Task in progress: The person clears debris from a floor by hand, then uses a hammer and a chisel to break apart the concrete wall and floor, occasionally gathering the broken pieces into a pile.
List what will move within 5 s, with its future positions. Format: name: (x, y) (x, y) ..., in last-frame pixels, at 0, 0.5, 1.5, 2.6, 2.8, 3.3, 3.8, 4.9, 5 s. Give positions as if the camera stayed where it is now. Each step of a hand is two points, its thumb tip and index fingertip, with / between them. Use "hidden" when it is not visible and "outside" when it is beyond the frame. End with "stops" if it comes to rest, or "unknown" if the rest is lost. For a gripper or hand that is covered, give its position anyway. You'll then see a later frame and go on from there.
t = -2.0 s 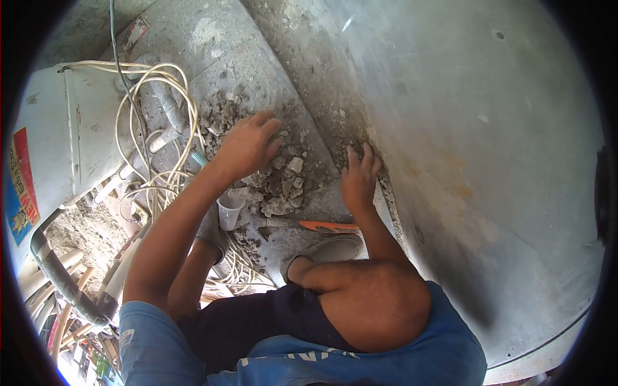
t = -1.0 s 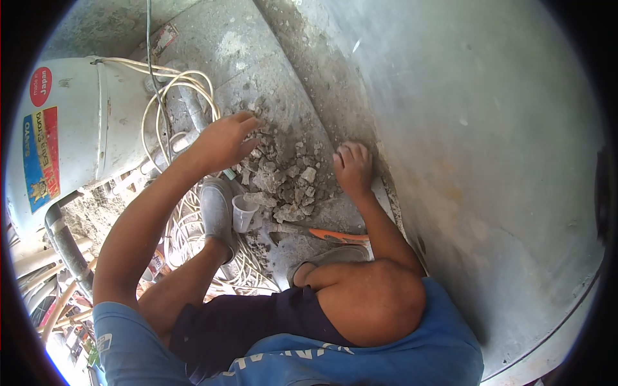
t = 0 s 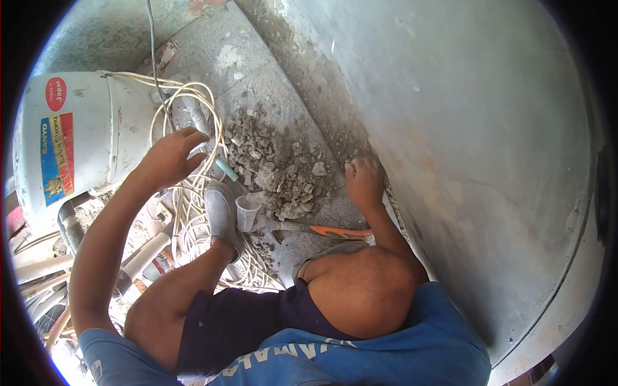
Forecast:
claw hammer with orange handle: (317, 230) (317, 230) (317, 230) (319, 245) (324, 226) (335, 145) (226, 104) (238, 82) (186, 108)
chisel with green handle: (230, 173) (230, 173) hidden (241, 183) (240, 118) (259, 43) (259, 32) (262, 28) (261, 26)
left hand: (199, 157)/(205, 141) (199, 138)/(204, 115) (242, 117)/(248, 109) (240, 184)/(246, 177) (250, 131)/(256, 129) (267, 34)/(281, 42) (268, 25)/(280, 36) (278, 17)/(287, 28) (275, 15)/(284, 26)
right hand: (346, 168)/(351, 166) (330, 152)/(341, 151) (287, 191)/(298, 152) (329, 254)/(332, 242) (337, 242)/(339, 231) (330, 185)/(336, 169) (236, 128)/(252, 108) (255, 121)/(259, 108) (218, 136)/(220, 116)

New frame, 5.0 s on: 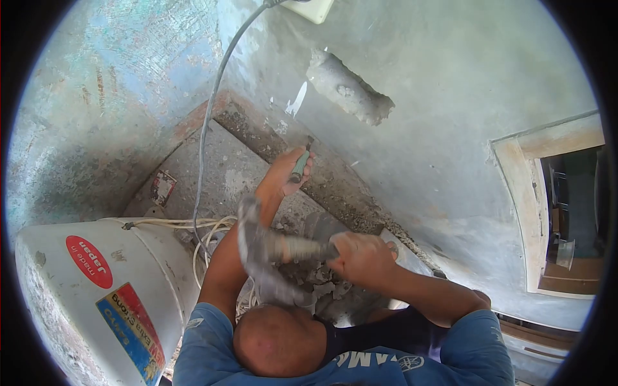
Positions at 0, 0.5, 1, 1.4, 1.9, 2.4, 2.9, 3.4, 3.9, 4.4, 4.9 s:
claw hammer with orange handle: (301, 250) (307, 318) (331, 230) (327, 238) (336, 229) (313, 296) (332, 302) (341, 203) (350, 198) (370, 218) (401, 262)
chisel with green handle: (302, 161) (303, 160) (304, 160) (305, 160) (304, 161) (304, 159) (310, 156) (317, 155) (320, 153) (325, 158) (327, 157)
left hand: (305, 147)/(312, 154) (305, 146)/(313, 153) (306, 149)/(313, 155) (307, 147)/(314, 155) (308, 147)/(315, 154) (306, 144)/(312, 151) (308, 141)/(314, 149) (311, 142)/(318, 146) (312, 142)/(321, 147) (307, 135)/(315, 140) (313, 142)/(321, 146)
right hand: (338, 260)/(340, 247) (332, 276)/(336, 266) (345, 249)/(350, 240) (353, 241)/(358, 235) (352, 250)/(356, 240) (345, 266)/(348, 258) (341, 263)/(340, 251) (354, 228)/(360, 230) (359, 230)/(368, 244) (347, 223)/(353, 237) (352, 245)/(358, 251)

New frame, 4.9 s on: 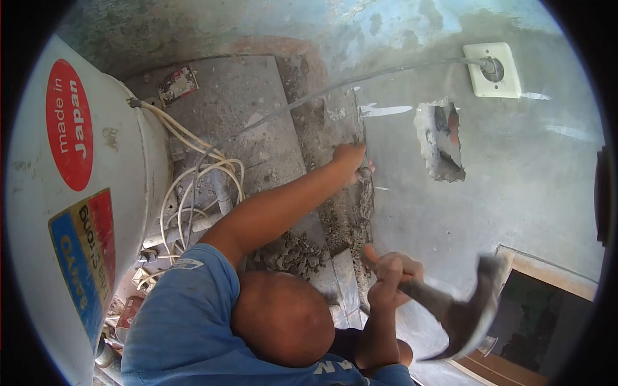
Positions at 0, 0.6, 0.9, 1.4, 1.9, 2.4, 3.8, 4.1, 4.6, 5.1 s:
claw hammer with orange handle: (425, 294) (402, 324) (413, 271) (394, 293) (386, 308) (366, 262) (392, 238) (361, 252) (349, 205) (350, 200)
chisel with green handle: (364, 168) (361, 166) (342, 175) (337, 161) (346, 159) (348, 160) (332, 162) (334, 154) (339, 152) (341, 153)
left hand: (363, 148)/(364, 156) (361, 146)/(361, 154) (348, 158)/(348, 165) (344, 145)/(345, 153) (347, 141)/(349, 151) (348, 143)/(350, 152) (334, 147)/(337, 158) (335, 139)/(340, 146) (339, 140)/(341, 147) (339, 136)/(344, 144)
right hand: (391, 265)/(384, 270) (389, 273)/(383, 278) (380, 247)/(373, 256) (368, 255)/(373, 258) (355, 242)/(354, 251) (349, 232)/(348, 239) (368, 233)/(369, 245) (350, 225)/(352, 230) (344, 220)/(342, 220) (340, 215)/(343, 231)

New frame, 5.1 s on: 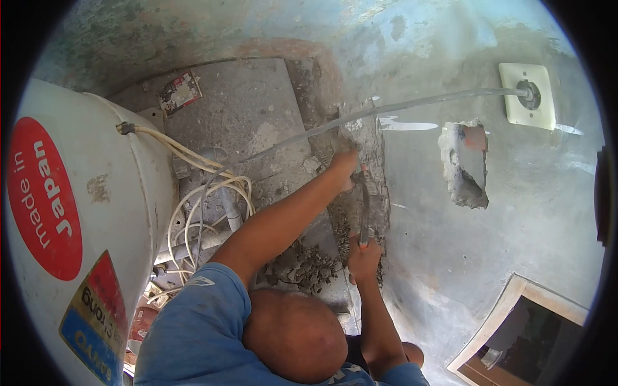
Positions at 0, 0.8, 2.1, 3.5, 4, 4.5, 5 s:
claw hammer with orange handle: (366, 218) (366, 224) (386, 255) (358, 258) (358, 223) (392, 273) (379, 271)
chisel with green handle: (357, 166) (355, 169) (363, 168) (346, 174) (351, 168) stops
left hand: (355, 148)/(360, 156) (355, 146)/(361, 155) (356, 147)/(363, 155) (350, 156)/(353, 167) (354, 153)/(358, 163) (346, 154)/(354, 162) (355, 157)/(358, 166)
right hand: (355, 234)/(357, 250) (361, 237)/(361, 240) (365, 237)/(362, 250) (353, 249)/(358, 250) (351, 244)/(357, 243) (371, 256)/(370, 267) (365, 249)/(367, 259)

